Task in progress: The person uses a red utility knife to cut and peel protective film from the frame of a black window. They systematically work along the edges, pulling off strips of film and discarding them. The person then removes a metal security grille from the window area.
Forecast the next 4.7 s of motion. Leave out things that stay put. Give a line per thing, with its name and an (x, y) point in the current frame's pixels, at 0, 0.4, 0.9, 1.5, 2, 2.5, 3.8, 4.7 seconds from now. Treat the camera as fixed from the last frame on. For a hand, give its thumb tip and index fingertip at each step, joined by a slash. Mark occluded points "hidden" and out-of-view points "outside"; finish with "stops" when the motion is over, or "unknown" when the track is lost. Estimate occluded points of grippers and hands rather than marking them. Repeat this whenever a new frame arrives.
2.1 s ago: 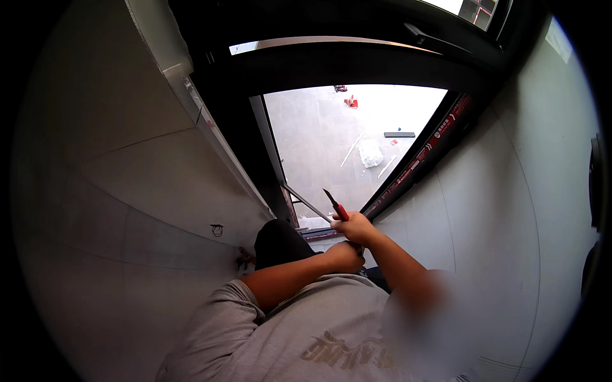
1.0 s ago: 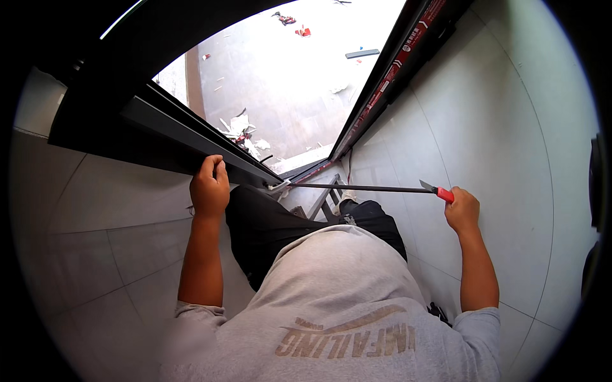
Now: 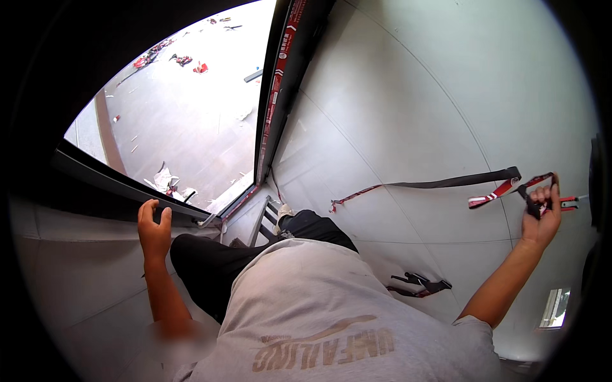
red utility knife: (566, 203) hidden hidden hidden (312, 175) (201, 249) (220, 244) (136, 309)
red printed protective film strip: (449, 181) (465, 223) (437, 289) (384, 267) stops
red printed protective film strip: (277, 81) (277, 81) (277, 81) (277, 81) (277, 81) (277, 81) (245, 180) (177, 247)
left hand: (165, 209)/(157, 201) (217, 238)/(210, 230) (226, 239)/(218, 233) (226, 237)/(218, 232) (262, 219)/(267, 199) (189, 230)/(209, 230) (224, 229)/(230, 217) (131, 294)/(140, 294)

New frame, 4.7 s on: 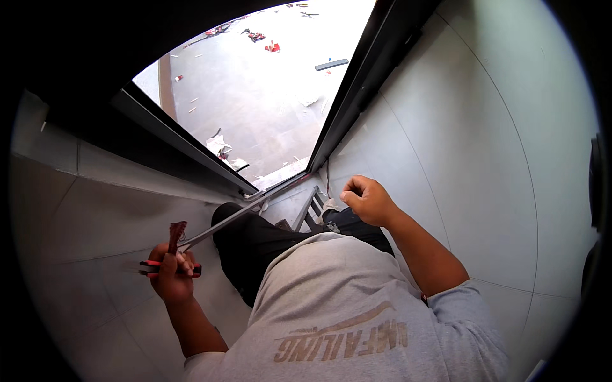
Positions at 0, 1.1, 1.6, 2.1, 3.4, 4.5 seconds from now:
red utility knife: (164, 269) (233, 242) (228, 219) (248, 215) (230, 252) (230, 248)
red printed protective film strip: (229, 220) (270, 204) (342, 214) (433, 271) hidden hidden
left hand: (164, 253)/(173, 255) (241, 229)/(258, 229) (239, 205)/(250, 202) (259, 204)/(266, 204) (237, 237)/(242, 239) (236, 235)/(242, 237)
right hand: (343, 195)/(345, 197) (311, 145)/(297, 138) (441, 266)/(442, 267) (463, 319)/(458, 323) (293, 5)/(279, 8) (289, 10)/(279, 11)

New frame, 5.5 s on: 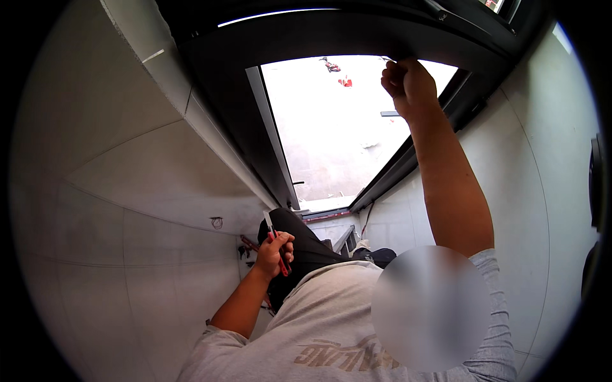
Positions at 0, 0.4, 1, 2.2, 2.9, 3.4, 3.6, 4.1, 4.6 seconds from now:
red utility knife: (276, 244) (274, 243) (271, 245) (309, 241) (498, 138) (537, 55) (525, 44) (527, 41) (553, 54)
short protective film strip: hidden (384, 85) (358, 139) hidden hidden hidden hidden hidden hidden
black-framed window sash: (339, 124) (339, 124) (339, 124) (339, 124) (339, 124) (362, 121) (360, 118) (365, 115) (366, 121)
left hand: (284, 233)/(289, 238) (282, 232)/(287, 237) (278, 233)/(285, 237) (314, 219)/(328, 226) (301, 223)/(277, 170) (320, 54)/(311, 1) (314, 53)/(306, 3) (314, 54)/(305, 3) (322, 53)/(310, 3)
right hand: (402, 64)/(393, 60) (395, 92)/(392, 93) (382, 143)/(381, 150) (408, 251)/(410, 247) (501, 148)/(485, 145) (540, 68)/(542, 58) (529, 59)/(531, 45) (536, 59)/(534, 44) (548, 60)/(554, 73)

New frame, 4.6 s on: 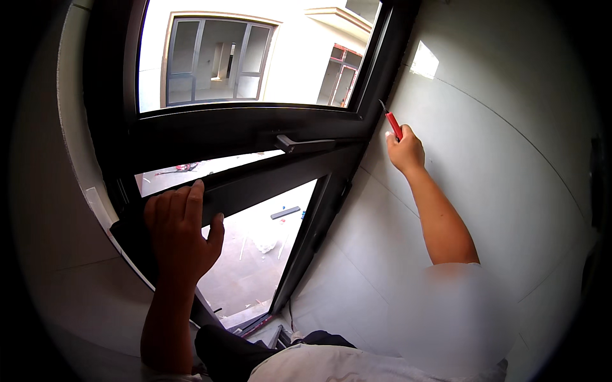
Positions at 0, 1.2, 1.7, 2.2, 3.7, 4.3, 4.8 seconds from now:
red utility knife: (393, 123) (372, 127) (369, 123) (390, 129) (357, 208) (399, 130) (377, 175)
right hand: (388, 133)/(397, 137) (380, 138)/(381, 123) (383, 142)/(383, 129) (396, 140)/(401, 142) (369, 223)/(360, 206) (405, 144)/(405, 128) (389, 191)/(381, 174)

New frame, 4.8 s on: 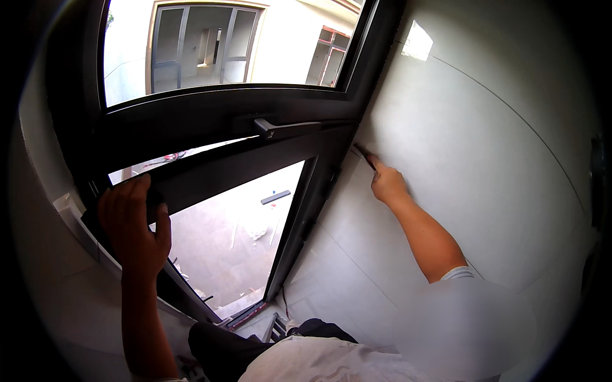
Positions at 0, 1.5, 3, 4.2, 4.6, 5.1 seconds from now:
red utility knife: (368, 159) (356, 189) (350, 202) (320, 309) (301, 292) (240, 271)
black-framed window sash: (237, 229) (237, 230) (256, 225) (206, 277) (213, 270) (209, 260)
left hand: (157, 205)/(145, 176) (158, 202)/(146, 172) (159, 198)/(147, 170) (156, 219)/(131, 185) (164, 213)/(143, 174) (168, 196)/(147, 166)
right hand: (381, 175)/(372, 157) (366, 192)/(359, 183) (355, 217)/(353, 206) (324, 319)/(327, 313) (308, 294)/(309, 304) (257, 277)/(250, 286)

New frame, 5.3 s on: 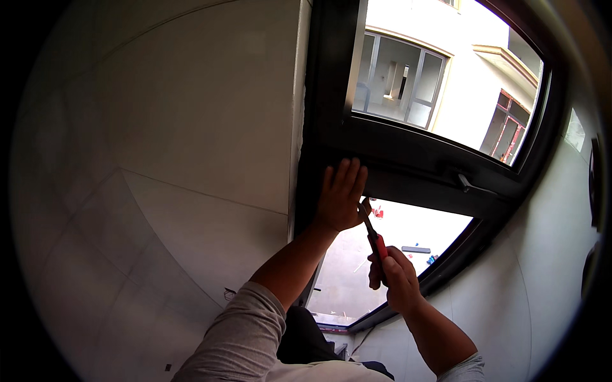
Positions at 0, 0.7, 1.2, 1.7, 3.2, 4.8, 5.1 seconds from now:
red utility knife: (376, 243) (304, 112) (306, 215) (354, 105) (335, 166) (424, 287) (415, 300)
thin white sealant strip: hidden (293, 140) (293, 140) (293, 140) (306, 134) hidden hidden
left hand: (366, 198)/(362, 167) (360, 195)/(357, 168) (361, 197)/(361, 170) (362, 197)/(363, 171) (362, 203)/(366, 193) (337, 196)/(329, 171) (334, 202)/(312, 168)
right hand: (388, 255)/(371, 259) (308, 131)/(295, 144) (310, 223)/(304, 235) (370, 128)/(363, 131) (353, 177)/(362, 181) (419, 303)/(420, 303) (413, 313)/(415, 314)

